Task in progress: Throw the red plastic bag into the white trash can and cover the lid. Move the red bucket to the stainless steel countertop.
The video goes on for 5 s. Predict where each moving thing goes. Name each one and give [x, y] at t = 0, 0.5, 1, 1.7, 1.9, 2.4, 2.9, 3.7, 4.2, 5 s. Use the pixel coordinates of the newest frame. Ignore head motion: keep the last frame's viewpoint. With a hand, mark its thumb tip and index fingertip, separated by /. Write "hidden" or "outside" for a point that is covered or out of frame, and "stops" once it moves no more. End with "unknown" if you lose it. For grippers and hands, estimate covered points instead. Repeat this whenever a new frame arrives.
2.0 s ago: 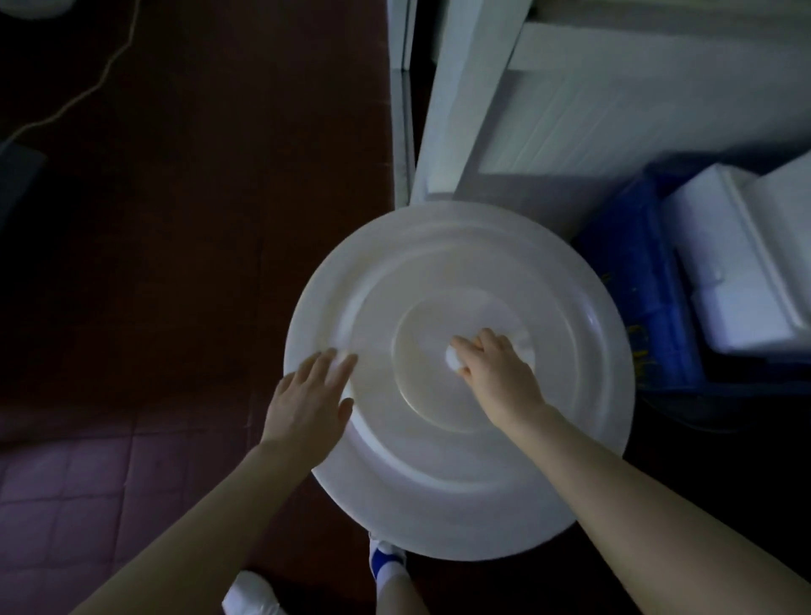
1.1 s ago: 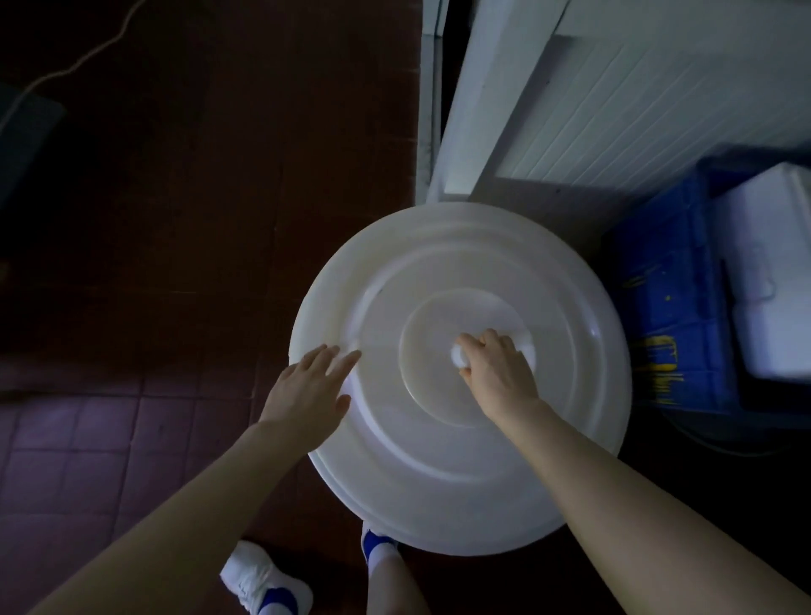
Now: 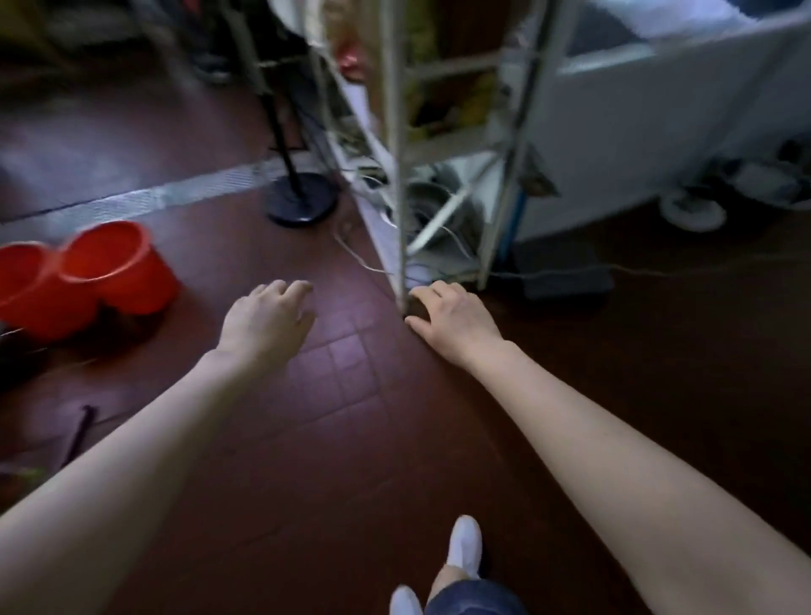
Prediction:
red plastic bucket: [118, 266] [118, 266] [118, 266] [118, 266] [118, 266] [104, 281] [109, 253] outside outside outside
left hand: [310, 311]/[306, 286] outside outside outside outside [45, 273]/[31, 278] [28, 254]/[26, 253] outside outside outside
right hand: [405, 316]/[413, 290] [96, 168]/[95, 150] outside outside [39, 173]/[39, 172] [100, 231]/[94, 230] [88, 196]/[80, 202] outside outside outside

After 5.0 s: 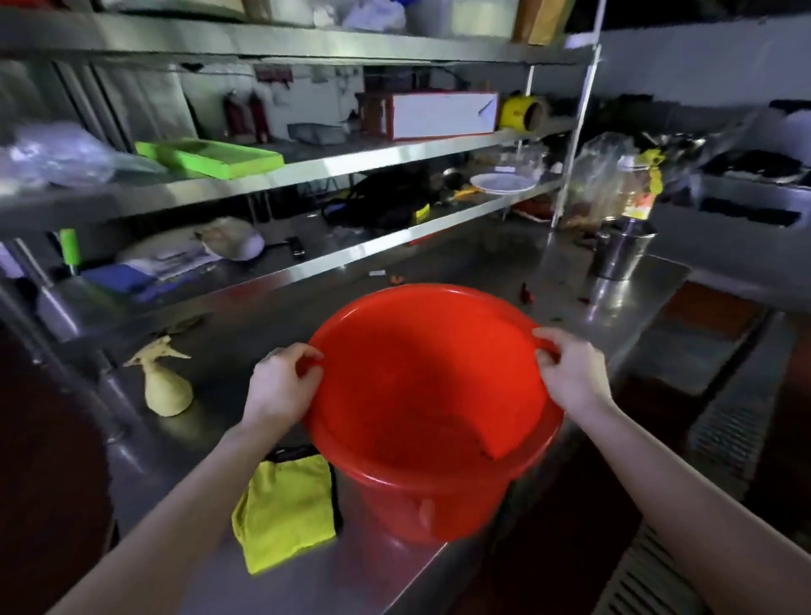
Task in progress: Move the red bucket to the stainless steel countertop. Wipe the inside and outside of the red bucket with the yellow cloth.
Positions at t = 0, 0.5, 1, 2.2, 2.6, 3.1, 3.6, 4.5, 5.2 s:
red plastic bucket: [433, 403] [346, 332] [335, 308] [321, 305] [321, 305] [321, 305] [330, 301] [335, 305] [332, 320]
yellow cloth with black trim: [286, 510] [286, 510] [286, 510] [292, 515] [296, 440] [378, 315] [391, 309] [391, 269] [389, 272]
left hand: [315, 370]/[322, 357] [250, 311]/[257, 299] [240, 308]/[234, 298] [266, 516]/[255, 495] [279, 423]/[259, 432] [345, 302]/[331, 286] [348, 305]/[338, 330] [380, 309]/[355, 321] [300, 336]/[265, 308]
right hand: [541, 355]/[532, 333] [415, 267]/[407, 256] [359, 243]/[349, 238] [279, 483]/[263, 482] [310, 413]/[301, 389] [374, 281]/[367, 265] [371, 299]/[381, 310] [391, 258]/[394, 271] [391, 263]/[390, 279]

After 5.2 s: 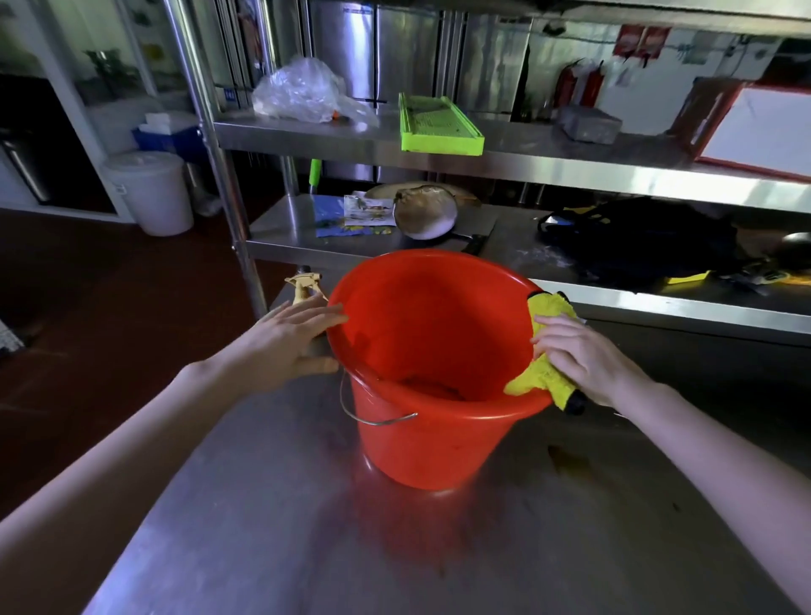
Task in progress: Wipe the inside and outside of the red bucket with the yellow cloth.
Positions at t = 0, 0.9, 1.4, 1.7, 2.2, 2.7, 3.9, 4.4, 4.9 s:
red plastic bucket: [437, 361] [437, 359] [428, 352] [418, 361] [419, 363] [422, 350] [434, 361] stops
yellow cloth with black trim: [545, 353] [530, 382] [490, 407] [527, 355] [514, 379] [488, 396] [498, 408] [519, 378] [540, 362]
left hand: [343, 368]/[346, 312] [391, 394]/[382, 369] [421, 425]/[406, 404] [413, 416]/[406, 399] [390, 427]/[370, 390] [418, 417]/[405, 417] [417, 424]/[392, 408] [435, 432]/[411, 420] [387, 410]/[366, 386]
right hand: [545, 346]/[536, 363] [517, 367]/[524, 384] [469, 392]/[474, 413] [524, 348]/[526, 377] [502, 367]/[507, 391] [466, 388]/[470, 413] [473, 391]/[474, 423] [510, 371]/[513, 401] [534, 352]/[530, 374]

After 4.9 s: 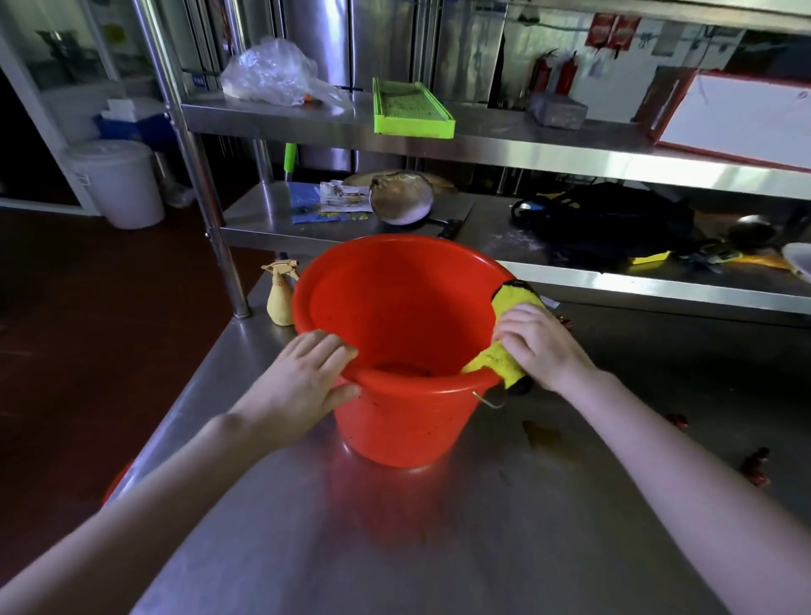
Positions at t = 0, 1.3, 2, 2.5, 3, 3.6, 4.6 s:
red plastic bucket: [405, 342] [409, 348] [403, 348] [402, 346] [334, 364] [325, 386] [321, 356]
yellow cloth with black trim: [509, 336] [501, 362] [495, 362] [435, 420] [394, 473] [357, 467] [308, 438]
left hand: [364, 383]/[343, 363] [374, 395]/[356, 372] [424, 416]/[412, 403] [360, 420]/[349, 365] [249, 480]/[189, 416] [263, 461]/[193, 436] [244, 447]/[202, 427]
right hand: [504, 327]/[501, 348] [481, 352]/[487, 375] [491, 350]/[498, 373] [378, 428]/[409, 418] [317, 539]/[352, 506] [322, 507]/[325, 468] [272, 463]/[284, 431]

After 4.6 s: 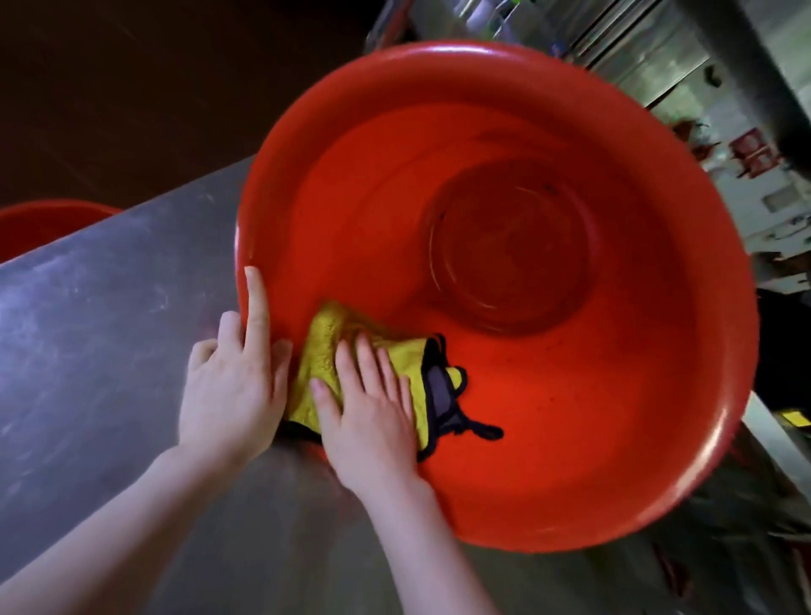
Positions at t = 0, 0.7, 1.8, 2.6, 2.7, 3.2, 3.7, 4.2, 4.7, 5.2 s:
red plastic bucket: [497, 294] [520, 326] [501, 286] [508, 284] [501, 279] [505, 278] [500, 280] [530, 291] [526, 293] [535, 313]
yellow cloth with black trim: [374, 378] [371, 368] [432, 316] [410, 333] [432, 315] [388, 331] [443, 309] [469, 335] [447, 316] [418, 353]
left hand: [288, 337]/[248, 266] [294, 346]/[263, 270] [301, 303]/[290, 238] [327, 319]/[321, 299] [323, 326]/[322, 303] [325, 324]/[312, 281] [324, 348]/[312, 282] [360, 396]/[353, 359] [365, 388]/[362, 330] [366, 395]/[369, 333]
right hand: [311, 384]/[337, 340] [314, 377]/[348, 338] [402, 296]/[422, 280] [365, 325]/[395, 290] [398, 297]/[423, 277] [335, 335]/[363, 296] [403, 289]/[417, 274] [429, 325]/[441, 301] [417, 284]/[436, 273] [384, 345]/[411, 310]

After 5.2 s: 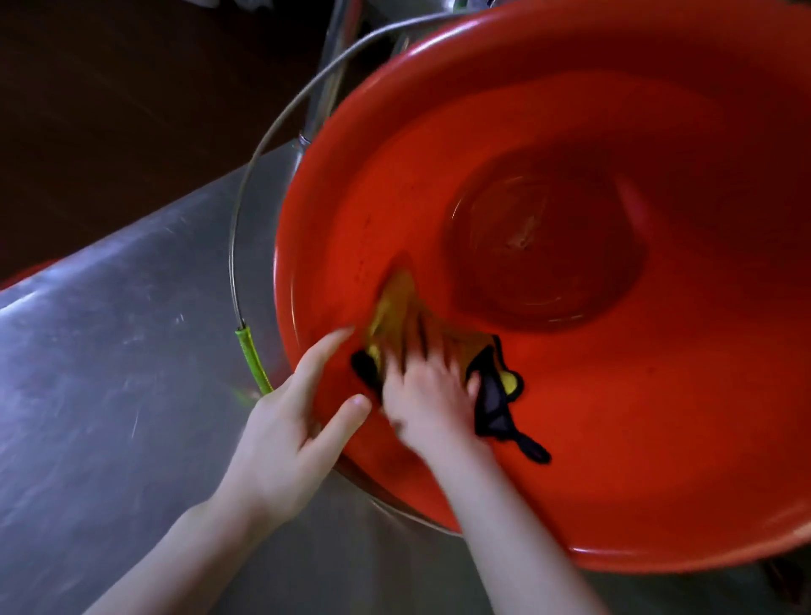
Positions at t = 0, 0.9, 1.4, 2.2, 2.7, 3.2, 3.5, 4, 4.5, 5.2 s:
red plastic bucket: [547, 281] [555, 286] [538, 262] [523, 250] [521, 251] [557, 264] [580, 300] [567, 292] [549, 305] [501, 239]
yellow cloth with black trim: [428, 355] [446, 333] [461, 318] [412, 290] [433, 288] [424, 317] [407, 338] [422, 317] [410, 345] [377, 313]
left hand: [362, 406]/[359, 335] [371, 337]/[361, 291] [339, 340]/[337, 314] [325, 357]/[318, 331] [327, 354]/[320, 330] [349, 382]/[336, 363] [372, 428]/[367, 406] [373, 433]/[367, 413] [312, 310]/[316, 228] [291, 333]/[285, 277]
right hand: [389, 350]/[414, 309] [412, 341]/[421, 300] [414, 296]/[433, 277] [371, 294]/[390, 258] [394, 279]/[412, 256] [389, 310]/[409, 271] [370, 361]/[383, 297] [389, 324]/[407, 280] [376, 378]/[381, 318] [347, 326]/[364, 272]

